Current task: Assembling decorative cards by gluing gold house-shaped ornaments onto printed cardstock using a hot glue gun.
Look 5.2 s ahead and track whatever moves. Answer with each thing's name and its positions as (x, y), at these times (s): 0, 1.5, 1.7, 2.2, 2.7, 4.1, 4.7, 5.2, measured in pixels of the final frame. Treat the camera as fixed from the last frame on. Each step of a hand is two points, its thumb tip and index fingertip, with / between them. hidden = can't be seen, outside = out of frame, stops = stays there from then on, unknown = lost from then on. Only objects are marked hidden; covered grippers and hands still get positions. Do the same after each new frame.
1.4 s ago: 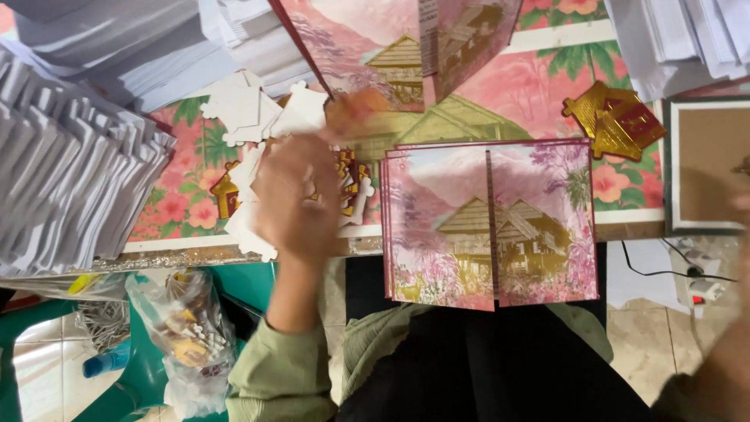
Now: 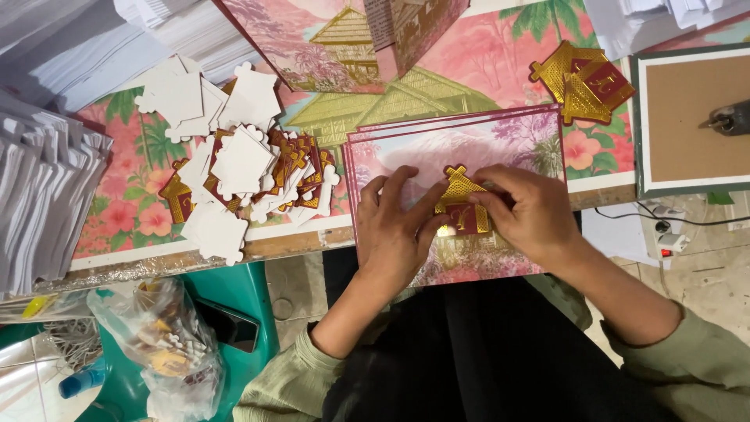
black hot glue gun: (730, 118) (730, 118) (619, 146) (468, 177) (487, 152) hidden hidden hidden
pink printed card with maroon back: (352, 41) (461, 207) (462, 205) (466, 203) (466, 203) (466, 203) (474, 213) (466, 208)
stack of decorated pink cards: (455, 199) (455, 199) (455, 199) (455, 199) (455, 199) (455, 199) (467, 213) (462, 206)
stack of pink folded cards: (346, 38) (346, 38) (346, 38) (346, 38) (346, 38) hidden (358, 26) (375, 50)
left hand: (446, 216)/(444, 186) (452, 283)/(420, 231) (458, 290)/(432, 246) (449, 284)/(479, 269) (435, 286)/(470, 268) unknown
right hand: (475, 190)/(472, 177) (716, 148)/(725, 161) (606, 178)/(652, 123) (498, 173)/(513, 157) (504, 166)/(534, 137) (619, 177)/(631, 151) (556, 239)/(591, 183) (630, 203)/(646, 196)

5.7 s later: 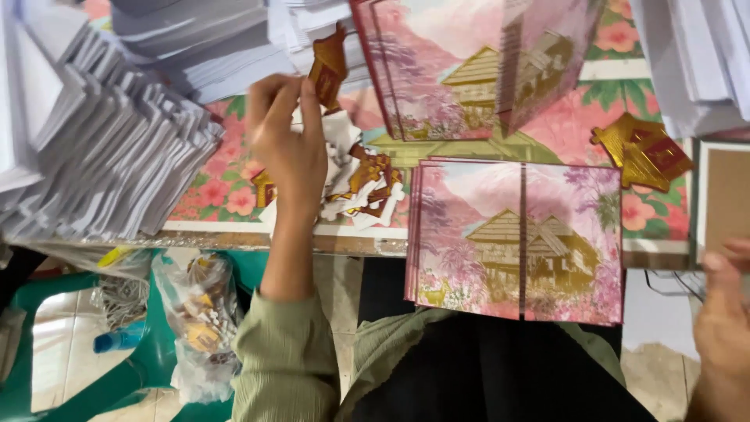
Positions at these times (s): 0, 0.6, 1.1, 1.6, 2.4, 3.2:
gold house ornament: (328, 67) (528, 229) (508, 238) stops
left hand: (310, 90)/(314, 96) (459, 222)/(466, 197) (491, 247)/(489, 213) (495, 253)/(493, 219) (506, 311)/(498, 236) (496, 332)/(496, 254)
right hand: (701, 245)/(709, 240) (539, 237)/(551, 211) (513, 242)/(524, 220) (521, 237)/(526, 218) (521, 236)/(521, 217) (601, 269)/(619, 247)

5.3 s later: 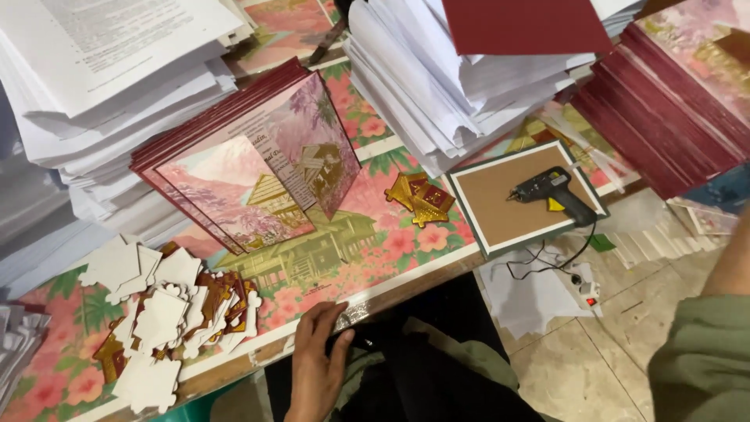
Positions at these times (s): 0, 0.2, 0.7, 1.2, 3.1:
black hot glue gun: (551, 190) (551, 190) (551, 190) (551, 190) (438, 247)
pink printed card with maroon back: (525, 23) (525, 23) (442, 139) (370, 203) (356, 284)
left hand: (347, 330)/(345, 305) (354, 332)/(351, 304) (329, 280)/(269, 221) (338, 262)/(230, 235) (366, 335)/(371, 322)
right hand: (734, 21)/(672, 65) (635, 14)/(599, 65) (548, 215)/(541, 210) (477, 289)/(470, 280) (431, 256)/(436, 234)

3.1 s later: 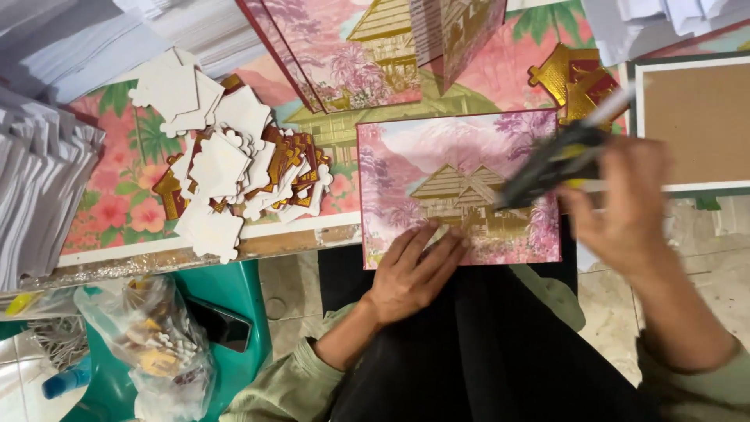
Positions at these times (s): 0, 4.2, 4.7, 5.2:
black hot glue gun: (557, 164) hidden hidden (726, 127)
pile of white-backed house ornaments: (234, 158) (245, 141) (226, 131) (226, 131)
left hand: (456, 253)/(466, 241) (305, 188)/(269, 160) (291, 171)/(279, 157) (240, 143)/(243, 155)

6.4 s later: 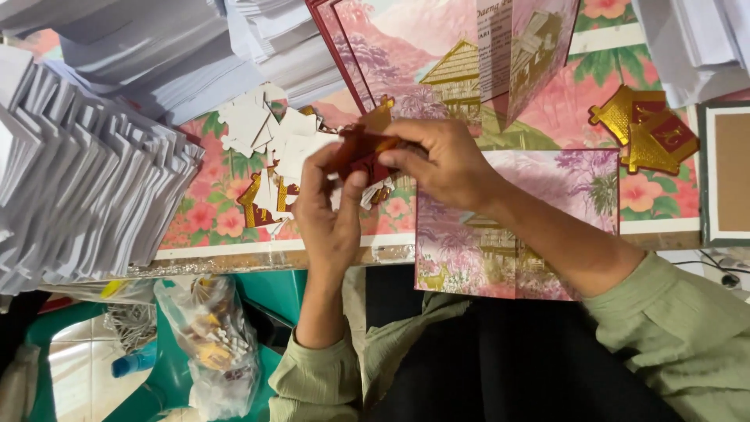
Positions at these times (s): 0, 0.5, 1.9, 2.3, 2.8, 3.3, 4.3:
black hot glue gun: outside outside outside outside outside (718, 188) (544, 191)
gold house ornament: (363, 147) (541, 168) (516, 224) (521, 226) hidden hidden hidden
pink printed card with maroon back: (457, 63) (457, 63) (457, 63) (509, 33) (537, 228) (522, 221) (519, 218)
left hand: (364, 179)/(339, 139) (348, 171)/(289, 139) (501, 241)/(505, 204) (499, 238)/(503, 203) (521, 319)/(517, 266) (480, 297)/(495, 252) (499, 291)/(520, 276)
right hand: (379, 162)/(367, 148) (556, 170)/(552, 153) (550, 118)/(574, 105) (576, 12)/outside (663, 231)/(676, 208) unknown

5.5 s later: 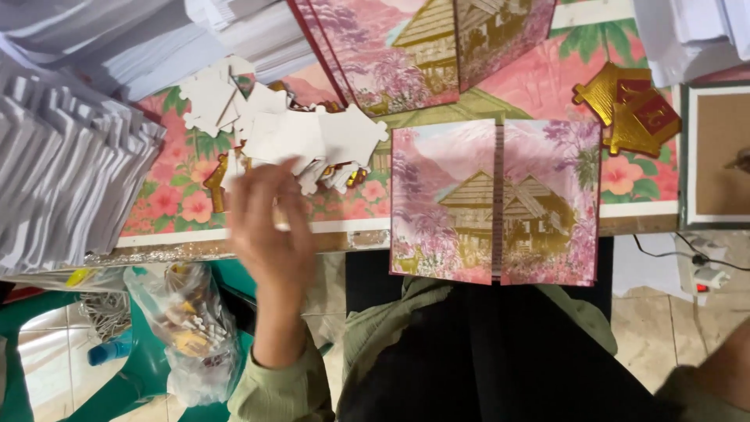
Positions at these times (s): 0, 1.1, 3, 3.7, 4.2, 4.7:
black hot glue gun: (742, 162) (742, 162) (736, 162) (546, 149) (659, 130) outside
gold house ornament: (279, 211) (494, 193) hidden hidden hidden hidden
pink printed card with maroon back: (434, 52) (434, 52) (508, 203) stops
gold house ornament: hidden hidden hidden (359, 141) (362, 140) (387, 163)
left hand: (293, 186)/(306, 171) (489, 258)/(484, 200) (474, 274)/(483, 253) (472, 276)/(480, 254) (380, 171)/(355, 136) (359, 184)/(354, 189)

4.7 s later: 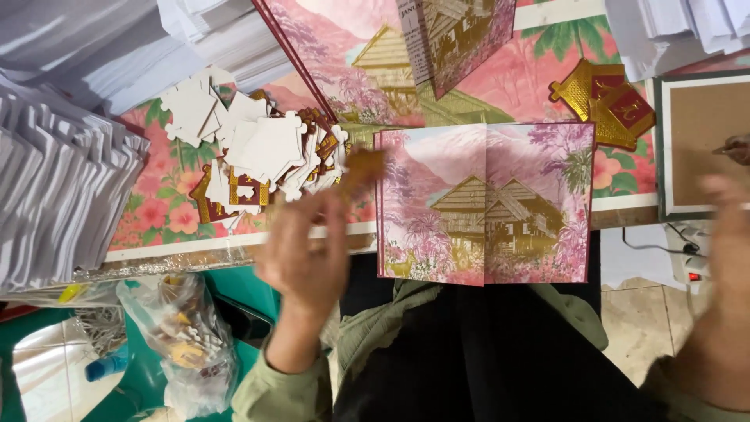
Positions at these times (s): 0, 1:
gold house ornament: (361, 172) (488, 248)
left hand: (335, 194)/(330, 199) (464, 279)/(458, 238)

